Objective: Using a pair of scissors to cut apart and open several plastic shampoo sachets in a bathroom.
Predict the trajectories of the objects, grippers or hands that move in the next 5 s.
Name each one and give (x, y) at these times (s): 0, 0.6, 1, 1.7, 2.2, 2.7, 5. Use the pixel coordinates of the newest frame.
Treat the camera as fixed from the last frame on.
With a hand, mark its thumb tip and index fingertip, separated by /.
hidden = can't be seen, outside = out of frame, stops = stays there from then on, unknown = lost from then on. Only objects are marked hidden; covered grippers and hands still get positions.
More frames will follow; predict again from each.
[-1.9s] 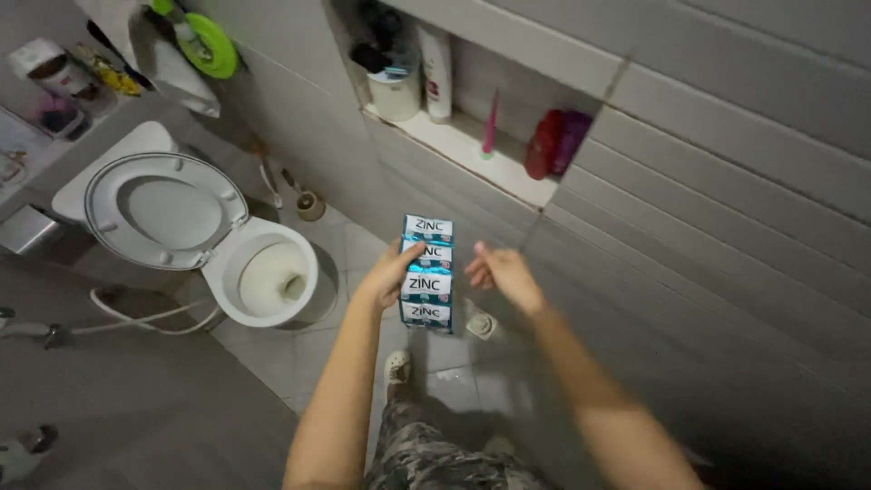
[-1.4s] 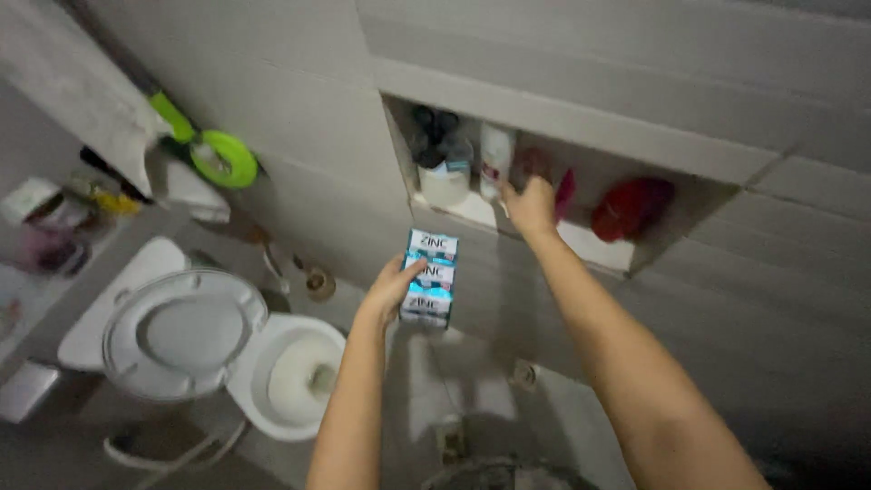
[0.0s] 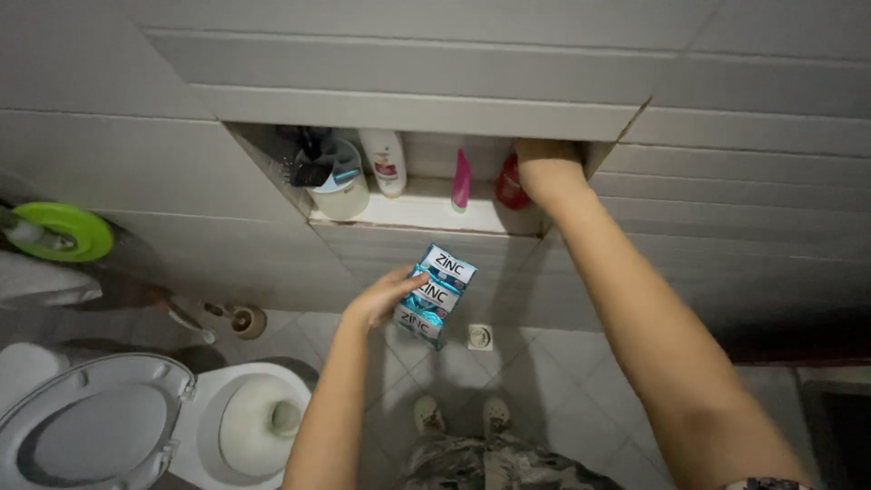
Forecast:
blue ZINC shampoo sachet strip: (434, 294) (433, 308) (440, 301) (440, 217) (440, 233) (441, 233) (429, 219)
left hand: (426, 274)/(424, 269) (426, 290)/(428, 287) (434, 280)/(436, 278) (450, 196)/(439, 196) (448, 212)/(437, 217) (448, 213)/(437, 218) (435, 196)/(420, 192)
right hand: (521, 138)/(521, 126) (521, 154)/(511, 146) (551, 140)/(549, 129) (542, 139)/(539, 140) (531, 142)/(529, 132) (543, 189)/(536, 137) unknown

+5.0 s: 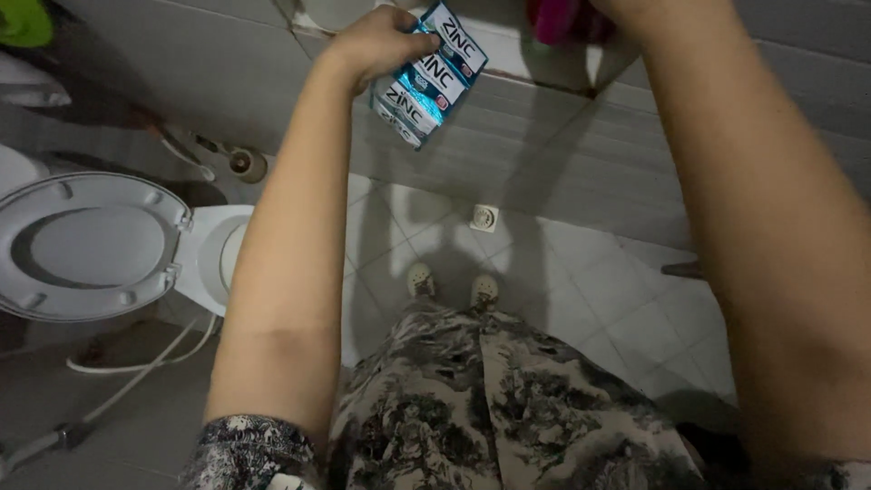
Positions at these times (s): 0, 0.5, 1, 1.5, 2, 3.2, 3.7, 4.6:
blue ZINC shampoo sachet strip: (429, 78) (433, 90) (428, 99) (415, 113) (423, 136) (264, 150) (240, 154) (257, 113)
pink tube: hidden hidden (573, 15) (540, 17) (507, 30) (477, 22) stops
left hand: (437, 44)/(423, 40) (437, 57)/(430, 59) (432, 70)/(420, 70) (419, 85)/(412, 91) (426, 114)/(424, 113) (264, 161)/(238, 121) (230, 153)/(212, 120) (230, 116)/(219, 95)

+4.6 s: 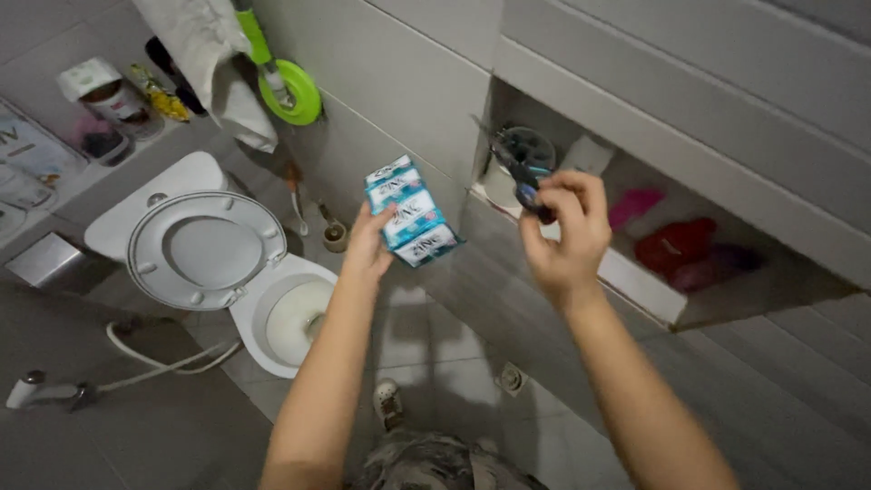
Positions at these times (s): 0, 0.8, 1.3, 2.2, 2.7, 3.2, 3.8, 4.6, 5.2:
blue ZINC shampoo sachet strip: (410, 211) (155, 258) (68, 276) outside outside outside outside outside outside
black-handled scissors: (517, 174) (313, 286) (107, 241) (111, 177) (13, 247) outside (14, 196) outside outside
left hand: (392, 209)/(388, 190) (136, 268)/(129, 243) (32, 276)/(49, 252) outside outside outside outside outside outside
right hand: (531, 203)/(538, 196) (312, 299)/(310, 282) (101, 274)/(113, 248) (114, 203)/(123, 202) (41, 274)/(43, 276) (36, 259)/(29, 249) (36, 225)/(34, 218) outside outside

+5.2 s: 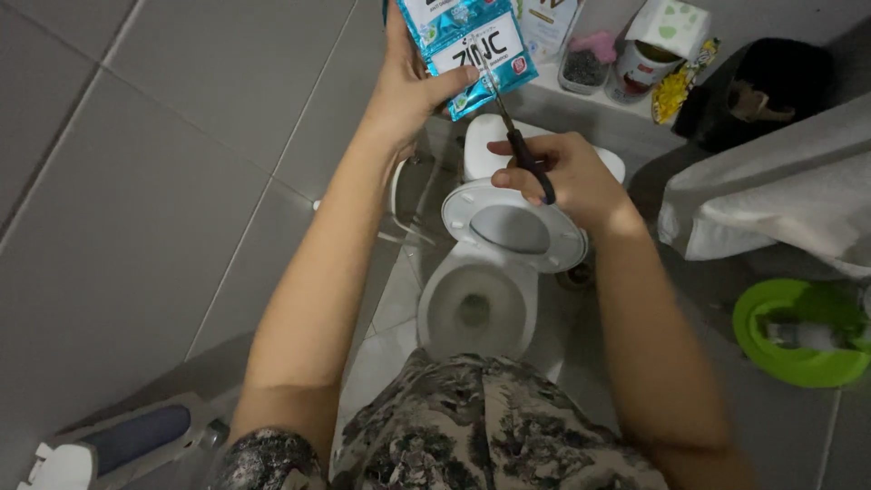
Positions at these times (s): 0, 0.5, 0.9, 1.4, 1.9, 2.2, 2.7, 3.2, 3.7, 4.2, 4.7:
blue ZINC shampoo sachet strip: (470, 41) (486, 52) (485, 62) (498, 81) (490, 86) (490, 77) (485, 69) (479, 65) (492, 76) (498, 97) (492, 106)
black-handled scissors: (513, 133) (518, 133) (519, 134) (525, 138) (522, 151) (522, 150) (511, 146) (506, 143) (510, 128) (518, 121) (509, 128)
left hand: (474, 78)/outside (490, 101)/(444, 6) (496, 114)/(455, 19) (507, 138)/(472, 31) (455, 39)/(470, 28) (465, 46)/(452, 26) (468, 61)/outside (464, 64)/outside (482, 81)/(438, 4) (483, 82)/(466, 31) (468, 78)/(466, 43)
right hand: (497, 182)/(492, 159) (503, 185)/(497, 164) (504, 188)/(500, 170) (508, 184)/(503, 175) (503, 196)/(517, 188) (504, 199)/(514, 186) (494, 195)/(498, 196) (488, 191)/(496, 192) (490, 172)/(503, 185) (490, 155)/(503, 167) (485, 172)/(503, 177)

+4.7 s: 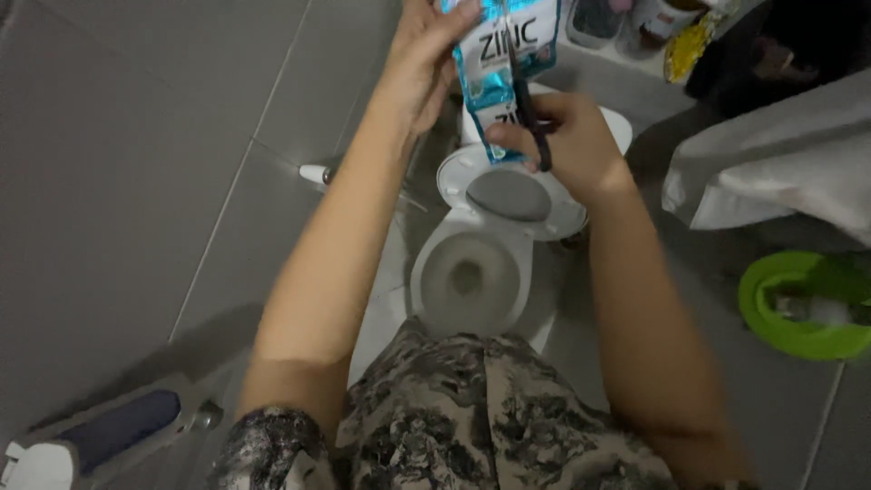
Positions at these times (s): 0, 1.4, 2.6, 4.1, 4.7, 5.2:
blue ZINC shampoo sachet strip: (501, 57) (515, 55) (532, 55) (519, 43) (529, 38) (535, 47)
black-handled scissors: (520, 84) (535, 79) (548, 78) (530, 94) (542, 87) (548, 82)
left hand: (475, 22)/outside (509, 32)/outside (527, 110)/(514, 3) outside (507, 29)/(517, 30) (514, 52)/(528, 46)
right hand: (492, 135)/(510, 141) (501, 127)/(510, 134) (513, 125)/(519, 134) (497, 144)/(505, 146) (506, 135)/(516, 128) (511, 128)/(519, 127)

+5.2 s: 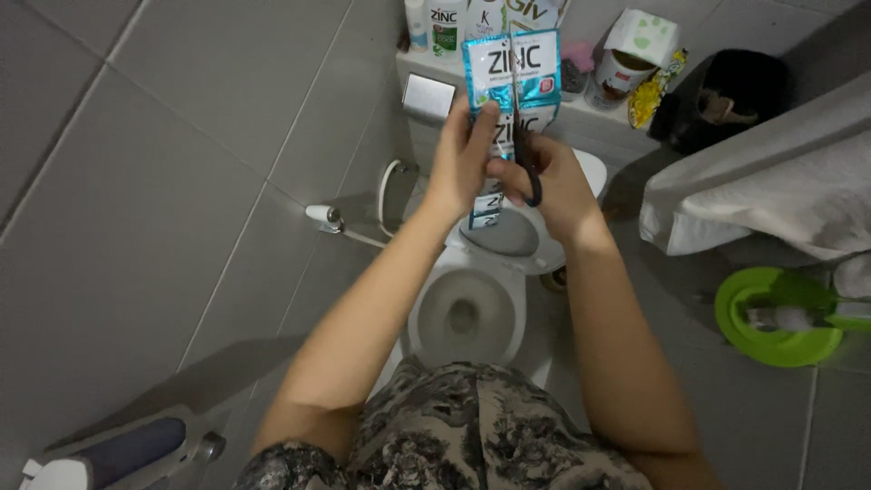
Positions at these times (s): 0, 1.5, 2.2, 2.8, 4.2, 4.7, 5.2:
blue ZINC shampoo sachet strip: (506, 102) (527, 128) (459, 143) (502, 109) (430, 107) (479, 98) (481, 103)
black-handled scissors: (519, 129) (534, 141) (592, 209) (595, 172) (531, 167) (532, 93) (544, 77)
narrow half strip of blue sachets: hidden hidden (475, 165) (525, 124) (508, 183) (520, 163) (520, 163)
left hand: (489, 106)/(501, 101) (516, 148)/(521, 140) (447, 118)/(456, 119) (516, 121)/(515, 100) (437, 75)/(442, 72) (472, 108)/(473, 108) (479, 104)/(484, 111)
right hand: (490, 168)/(498, 167) (512, 163)/(515, 177) (556, 211)/(562, 201) (568, 164)/(573, 165) (540, 190)/(538, 168) (510, 95)/(519, 92) (517, 73)/(521, 77)

